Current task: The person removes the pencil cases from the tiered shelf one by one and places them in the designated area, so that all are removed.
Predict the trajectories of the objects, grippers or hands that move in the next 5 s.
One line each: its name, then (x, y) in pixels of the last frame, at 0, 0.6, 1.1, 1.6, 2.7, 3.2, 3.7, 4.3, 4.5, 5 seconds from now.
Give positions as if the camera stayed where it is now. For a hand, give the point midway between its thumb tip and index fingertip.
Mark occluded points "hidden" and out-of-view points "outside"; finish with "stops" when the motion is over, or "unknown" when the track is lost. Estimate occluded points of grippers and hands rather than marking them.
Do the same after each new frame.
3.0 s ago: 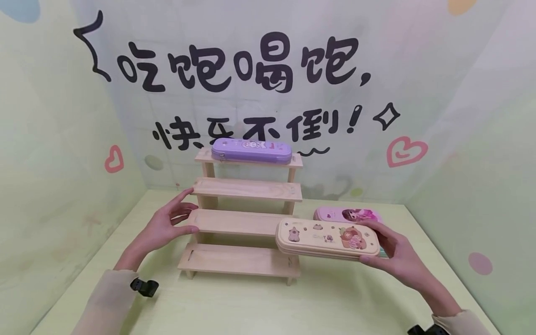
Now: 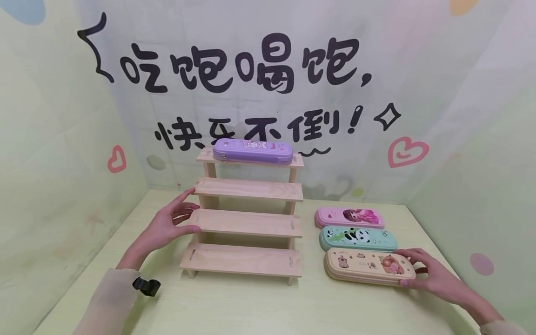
right hand: (400, 269) (398, 267) (398, 267) (401, 266) (358, 215) (329, 189) (306, 162) (285, 151) stops

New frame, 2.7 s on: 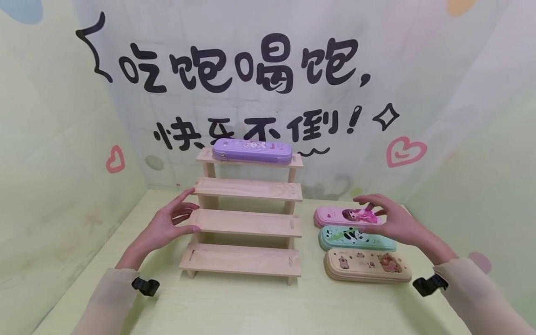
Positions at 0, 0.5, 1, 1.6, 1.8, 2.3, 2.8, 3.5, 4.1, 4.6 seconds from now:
purple pencil case: (252, 151) (252, 151) (252, 151) (252, 150) (252, 151) (254, 151) (256, 151) (259, 151) (265, 151) (272, 156)
right hand: (357, 215) (328, 188) (305, 162) (285, 151) (281, 151) (283, 151) (282, 153) (283, 152) (290, 151) (299, 159)

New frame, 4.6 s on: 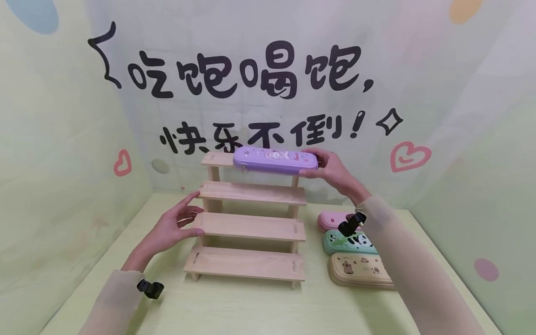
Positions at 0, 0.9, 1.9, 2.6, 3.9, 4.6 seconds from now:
purple pencil case: (276, 160) (287, 186) (318, 234) (357, 266) (388, 304) (386, 303)
right hand: (302, 163) (316, 189) (350, 237) (391, 271) (424, 304) (420, 304)

